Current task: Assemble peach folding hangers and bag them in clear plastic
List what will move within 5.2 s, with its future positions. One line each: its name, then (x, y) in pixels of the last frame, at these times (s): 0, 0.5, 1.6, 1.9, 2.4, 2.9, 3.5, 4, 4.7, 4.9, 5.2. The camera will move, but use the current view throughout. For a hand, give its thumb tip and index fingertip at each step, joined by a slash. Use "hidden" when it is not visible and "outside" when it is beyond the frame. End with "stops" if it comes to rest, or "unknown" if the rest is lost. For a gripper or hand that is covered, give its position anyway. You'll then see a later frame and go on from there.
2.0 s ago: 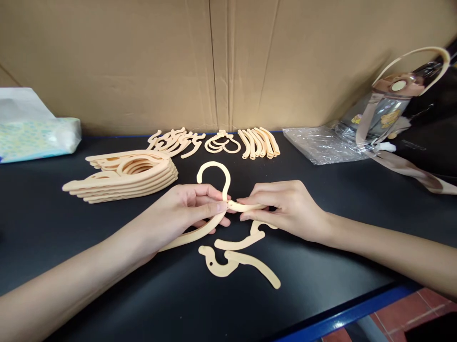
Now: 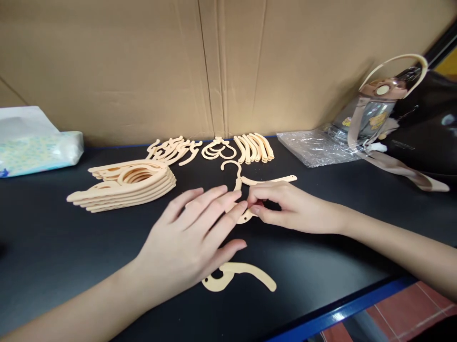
peach folding hanger body with hook: (239, 181) (233, 193) (227, 207) (226, 208) (227, 206) (232, 205) (238, 196) (237, 194) (234, 195) (234, 199) (240, 212)
peach hanger clip end piece: (244, 217) (174, 226) (176, 232) (179, 235) (180, 231) (181, 242) (212, 212) (209, 213) (202, 208) (200, 206) (198, 204)
left hand: (237, 230)/(241, 206) (195, 221)/(163, 220) (200, 229)/(174, 240) (200, 230)/(176, 242) (199, 227)/(172, 241) (187, 230)/(179, 244) (185, 234)/(208, 233) (204, 242)/(210, 213) (189, 232)/(217, 222) (183, 231)/(214, 221) (182, 221)/(211, 217)
right hand: (251, 210)/(258, 219) (230, 204)/(229, 198) (232, 211)/(227, 209) (232, 212)/(227, 209) (233, 210)/(230, 210) (232, 214)/(230, 210) (233, 221)/(227, 206) (232, 217)/(226, 202) (232, 212)/(225, 202) (232, 213)/(229, 199) (231, 230)/(235, 211)

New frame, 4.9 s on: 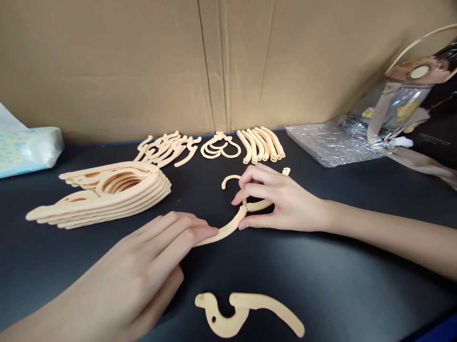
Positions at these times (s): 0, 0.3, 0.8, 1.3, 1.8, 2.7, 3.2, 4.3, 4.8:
peach folding hanger body with hook: (243, 211) (250, 228) (217, 244) (192, 240) (230, 199) (180, 225) (184, 220) (188, 222) (220, 236)
peach hanger clip end piece: (201, 217) (197, 215) (200, 200) (212, 206) (212, 206) (211, 206) (211, 195) (213, 188) (214, 175)
peach hanger clip end piece: (243, 304) (243, 304) (243, 304) (265, 310) (287, 226) (287, 226) (289, 229) (279, 249) (269, 225)
left hand: (179, 254)/(219, 240) (178, 241)/(214, 234) (192, 232)/(203, 217) (192, 211)/(192, 214) (247, 228)/(241, 217) (248, 246)/(262, 240) (250, 245)/(261, 233) (254, 256)/(264, 238) (229, 215)/(224, 179)
right hand: (239, 227)/(235, 209) (239, 249)/(242, 223) (240, 255)/(224, 248) (279, 301)/(271, 300) (288, 220)/(282, 219) (276, 222)/(289, 232) (281, 234)/(290, 242) (297, 256)/(298, 275) (292, 241)/(298, 263)

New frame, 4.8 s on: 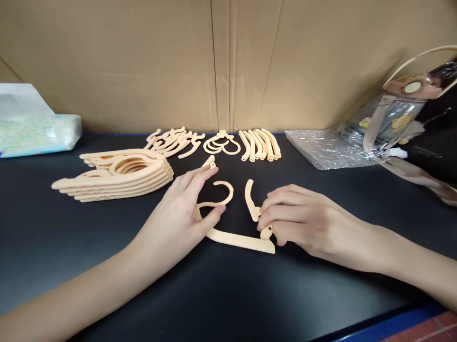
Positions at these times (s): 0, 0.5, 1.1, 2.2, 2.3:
peach folding hanger body with hook: (211, 219) (212, 223) (215, 226) (268, 227) (267, 232)
peach hanger clip end piece: (212, 166) (215, 177) (215, 178) (259, 204) (254, 210)
peach hanger clip end piece: (257, 215) (256, 224) (246, 231) (242, 215) (240, 226)
left hand: (222, 203)/(221, 171) (220, 200)/(219, 177) (221, 199)/(222, 184) (236, 224)/(251, 205) (243, 242)/(254, 200)
right hand: (274, 227)/(278, 247) (265, 241)/(259, 235) (268, 255)/(247, 242) (268, 195)/(258, 193) (266, 203)/(252, 203)

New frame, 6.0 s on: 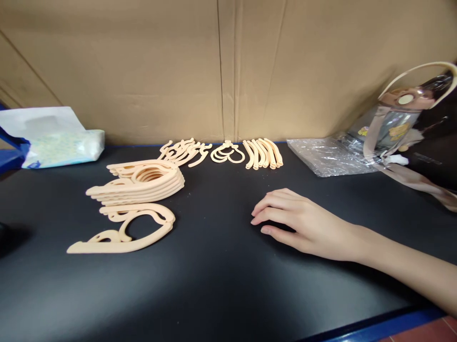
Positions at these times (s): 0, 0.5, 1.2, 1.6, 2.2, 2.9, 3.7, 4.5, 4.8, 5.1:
peach hanger clip end piece: hidden hidden hidden (180, 147) (206, 139) (239, 244) (238, 244) (242, 233) (235, 227) (232, 228)
peach hanger clip end piece: hidden hidden hidden hidden hidden hidden (191, 152) (236, 217) (239, 210) (236, 211)
right hand: (263, 229)/(254, 228) (264, 231)/(256, 230) (266, 229)/(258, 231) (265, 230)/(257, 232) (267, 217)/(260, 219) (227, 161)/(225, 162) (193, 144)/(195, 149) (240, 206)/(237, 212) (244, 183)/(244, 187) (235, 159)/(239, 158)

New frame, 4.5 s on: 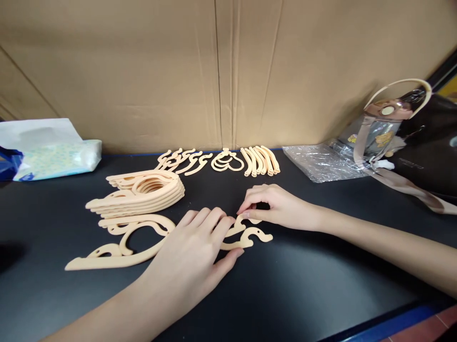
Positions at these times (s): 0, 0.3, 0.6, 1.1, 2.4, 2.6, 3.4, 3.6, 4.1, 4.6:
peach hanger clip end piece: (245, 241) (238, 235) (235, 237) (236, 237) (236, 236) (236, 236) (250, 252) (256, 262) stops
peach hanger hook: (235, 163) (235, 163) (233, 164) (237, 163) (238, 238) (238, 239) (248, 260) (254, 267) (253, 276) (257, 204)
peach curved hanger arm: hidden hidden hidden hidden (269, 157) (271, 159) (227, 208) (225, 210) (236, 208) (240, 218)
peach curved hanger arm: hidden hidden hidden hidden (264, 160) (266, 161) (227, 202) (239, 202) stops
left hand: (233, 243)/(232, 230) (227, 238)/(231, 237) (227, 243)/(231, 236) (225, 240)/(230, 236) (227, 239)/(236, 220) (228, 236)/(233, 221) (226, 248)/(245, 239) (222, 243)/(246, 233) (211, 217)/(211, 213) (213, 223)/(214, 229)
right hand: (242, 214)/(239, 220) (244, 191)/(245, 195) (235, 167)/(238, 166) (243, 167)/(243, 170) (260, 156)/(267, 152) (263, 153)/(267, 147) (234, 207)/(226, 200) (240, 221)/(244, 218) (243, 244)/(242, 240) (263, 209)/(258, 214)

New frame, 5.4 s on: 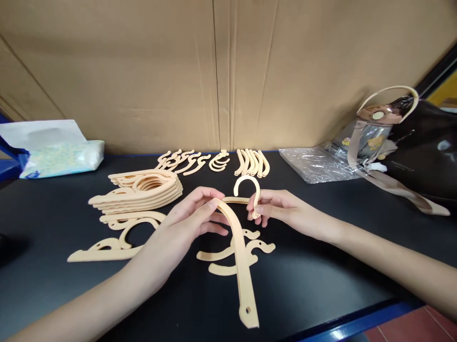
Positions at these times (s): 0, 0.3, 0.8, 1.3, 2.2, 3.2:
peach curved hanger arm: (241, 252) (238, 257) (220, 261) (230, 260) (235, 245) (238, 250)
left hand: (221, 196)/(225, 199) (229, 197)/(229, 196) (234, 202)/(229, 195) (244, 215)/(242, 204) (253, 237)/(253, 241) (256, 246)/(258, 249)
right hand: (250, 209)/(250, 214) (252, 204)/(250, 190) (252, 202)/(247, 206) (250, 208)/(247, 203) (248, 212)/(246, 206) (251, 225)/(247, 228)

